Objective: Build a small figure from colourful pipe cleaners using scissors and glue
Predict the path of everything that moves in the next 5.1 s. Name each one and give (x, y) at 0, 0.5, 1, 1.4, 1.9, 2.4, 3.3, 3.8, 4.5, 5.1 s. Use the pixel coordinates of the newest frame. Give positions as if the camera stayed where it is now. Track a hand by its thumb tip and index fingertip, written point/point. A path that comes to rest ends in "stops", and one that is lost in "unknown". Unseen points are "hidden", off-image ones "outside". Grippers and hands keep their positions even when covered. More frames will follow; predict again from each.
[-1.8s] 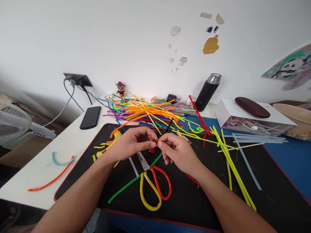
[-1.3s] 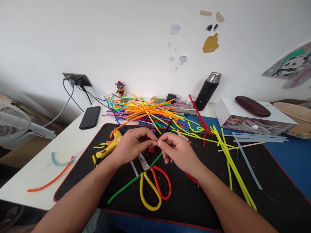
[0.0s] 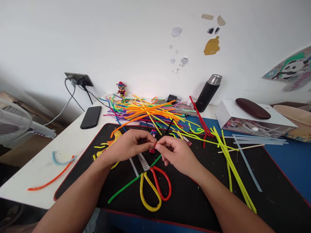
long red pipe cleaner: (156, 144) (156, 144) (158, 139) (158, 137) (160, 136) (190, 175) (156, 143) (156, 143) (157, 137) (157, 138)
left hand: (156, 145)/(155, 149) (155, 147)/(152, 148) (161, 139)/(154, 140) (161, 135)/(155, 139) (161, 135)/(156, 139) (157, 131)/(156, 134) (157, 141)/(155, 143) (156, 143)/(153, 146) (158, 135)/(153, 138) (156, 130)/(152, 136)
right hand: (155, 147)/(156, 151) (156, 146)/(157, 151) (157, 141)/(156, 146) (157, 139)/(156, 146) (159, 138)/(157, 145) (160, 138)/(159, 144) (155, 146)/(157, 153) (155, 146)/(156, 153) (156, 141)/(154, 149) (156, 143)/(153, 151)

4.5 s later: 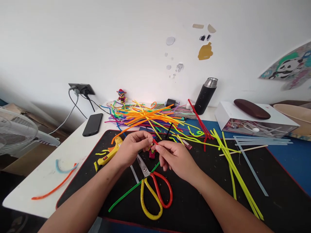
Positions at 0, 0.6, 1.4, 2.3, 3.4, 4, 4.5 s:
long red pipe cleaner: (155, 142) (156, 143) (153, 145) (167, 169) (184, 180) (179, 177) (178, 178)
left hand: (155, 140)/(151, 143) (154, 135)/(151, 141) (147, 130)/(145, 134) (149, 132)/(146, 136) (155, 141)/(153, 145) (153, 139)/(152, 146) (152, 139)/(151, 147)
right hand: (155, 146)/(153, 154) (155, 148)/(152, 156) (151, 152)/(147, 159) (153, 147)/(151, 147) (153, 148)/(154, 156) stops

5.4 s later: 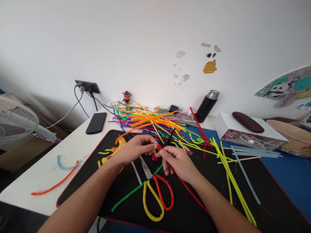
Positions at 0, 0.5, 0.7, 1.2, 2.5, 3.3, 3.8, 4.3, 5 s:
scissors with red and yellow handles: (154, 186) (154, 186) (154, 186) (154, 186) (154, 187) (160, 194) (159, 182) (155, 164) (152, 162)
long red pipe cleaner: (182, 181) (183, 181) (184, 181) (174, 165) (161, 134) (162, 131) (164, 131) (163, 132) (165, 135)
left hand: (160, 146)/(156, 150) (160, 145)/(155, 150) (159, 146)/(155, 150) (152, 135)/(148, 140) (135, 121)/(133, 130) (137, 122)/(135, 131) (136, 122)/(135, 130) (135, 121)/(134, 129) (138, 124)/(136, 129)
right hand: (159, 150)/(157, 158) (159, 150)/(157, 158) (159, 149)/(157, 157) (168, 152)/(167, 159) (157, 205)/(154, 195) (151, 201)/(157, 194) (156, 189)/(153, 175) (162, 156)/(147, 159) (151, 153)/(145, 155)

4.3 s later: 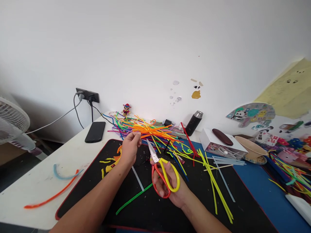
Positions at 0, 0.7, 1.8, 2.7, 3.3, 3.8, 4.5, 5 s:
scissors with red and yellow handles: (160, 168) (157, 166) (158, 160) (160, 159) (159, 161) stops
long red pipe cleaner: (164, 142) (166, 145) (174, 151) (173, 151) (175, 153) stops
left hand: (141, 132)/(139, 139) (144, 134)/(142, 139) (150, 139)/(147, 143) (144, 132)/(147, 138) (152, 138)/(149, 143) stops
right hand: (168, 160)/(152, 165) (158, 158)/(149, 161) (156, 152)/(151, 157) (158, 151)/(152, 156) (156, 154)/(153, 161) (159, 154)/(152, 159) (164, 155)/(150, 156) (160, 154)/(151, 158)

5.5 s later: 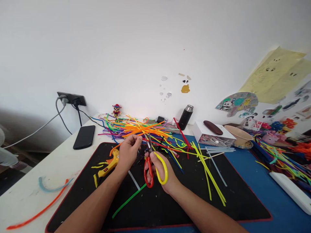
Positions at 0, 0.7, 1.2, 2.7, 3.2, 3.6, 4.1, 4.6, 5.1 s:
scissors with red and yellow handles: (153, 161) (153, 160) (154, 160) (156, 161) (156, 161) (156, 161) (156, 162) (160, 165) (169, 160)
long red pipe cleaner: (169, 148) (169, 148) (169, 148) (172, 146) (172, 147) (171, 146) (173, 148) (174, 149) (176, 151)
left hand: (142, 137)/(140, 143) (143, 137)/(141, 143) (140, 133)/(142, 139) (148, 141)/(144, 147) (150, 141)/(145, 148) (146, 137)/(143, 145) (150, 142)/(145, 149) (150, 143)/(144, 150) (153, 145)/(146, 153)
right hand: (151, 152)/(145, 157) (151, 151)/(147, 160) (152, 152)/(149, 163) (154, 153)/(149, 160) (153, 154)/(151, 162) (152, 154)/(153, 163) (152, 155)/(153, 164) (153, 155)/(156, 165) (164, 151)/(163, 158)

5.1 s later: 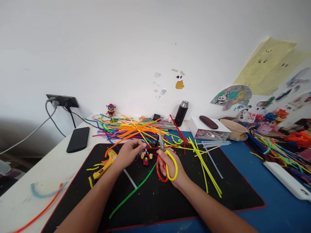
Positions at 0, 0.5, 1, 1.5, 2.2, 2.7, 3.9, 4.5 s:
scissors with red and yellow handles: (165, 157) (162, 157) (161, 158) (173, 157) (176, 155) (180, 164) (175, 168) (176, 172)
long red pipe cleaner: (171, 148) (174, 148) (174, 149) (181, 146) (169, 147) (167, 146) (161, 145) (154, 147)
short red pipe cleaner piece: hidden (153, 153) (153, 155) (164, 172) (162, 172) stops
left hand: (148, 144)/(142, 152) (153, 150)/(148, 156) (154, 153)/(150, 158) (162, 170)/(159, 173) (163, 173)/(163, 175) (151, 148)/(149, 152) (146, 147)/(145, 148) (144, 148)/(143, 150)
right hand: (159, 149)/(159, 155) (155, 151)/(155, 155) (154, 153)/(155, 155) (167, 150)/(168, 156) (170, 149)/(171, 156) (173, 163)/(175, 165) (171, 165)/(171, 164) (157, 150)/(155, 148)

